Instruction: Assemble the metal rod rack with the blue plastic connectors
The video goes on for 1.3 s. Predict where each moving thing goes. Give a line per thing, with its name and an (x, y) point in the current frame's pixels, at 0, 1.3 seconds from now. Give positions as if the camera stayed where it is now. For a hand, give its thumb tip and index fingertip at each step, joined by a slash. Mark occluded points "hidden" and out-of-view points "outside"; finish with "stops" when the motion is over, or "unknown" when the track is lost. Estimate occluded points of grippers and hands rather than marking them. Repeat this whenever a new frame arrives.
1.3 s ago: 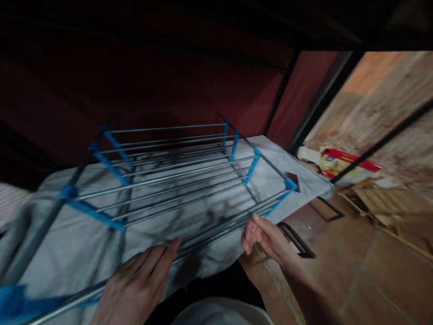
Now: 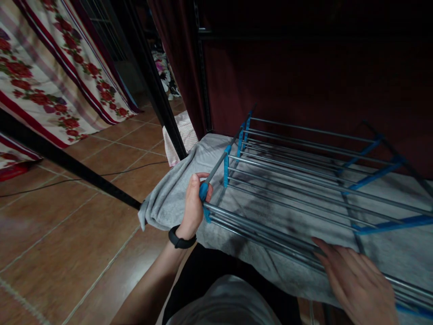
right hand: (321, 257)/(314, 240) (304, 242)/(273, 220)

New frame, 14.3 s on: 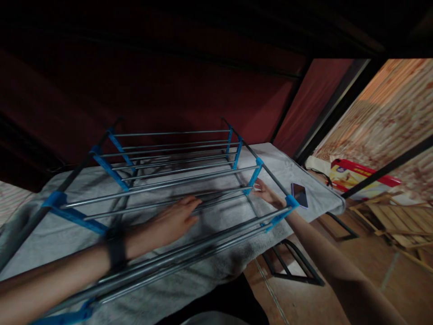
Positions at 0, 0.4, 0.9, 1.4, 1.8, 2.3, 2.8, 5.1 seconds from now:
left hand: (197, 218)/(204, 205) (236, 193)/(244, 187) (240, 186)/(246, 184) (243, 183)/(246, 181) (244, 183)/(247, 182) (244, 181)/(248, 181) (244, 182)/(247, 183) outside
right hand: (252, 193)/(251, 180) (248, 188)/(249, 179) (249, 183)/(250, 176) (250, 181)/(249, 177) (251, 181)/(249, 179) (251, 181)/(250, 179) (251, 182)/(249, 180) (262, 245)/(255, 237)

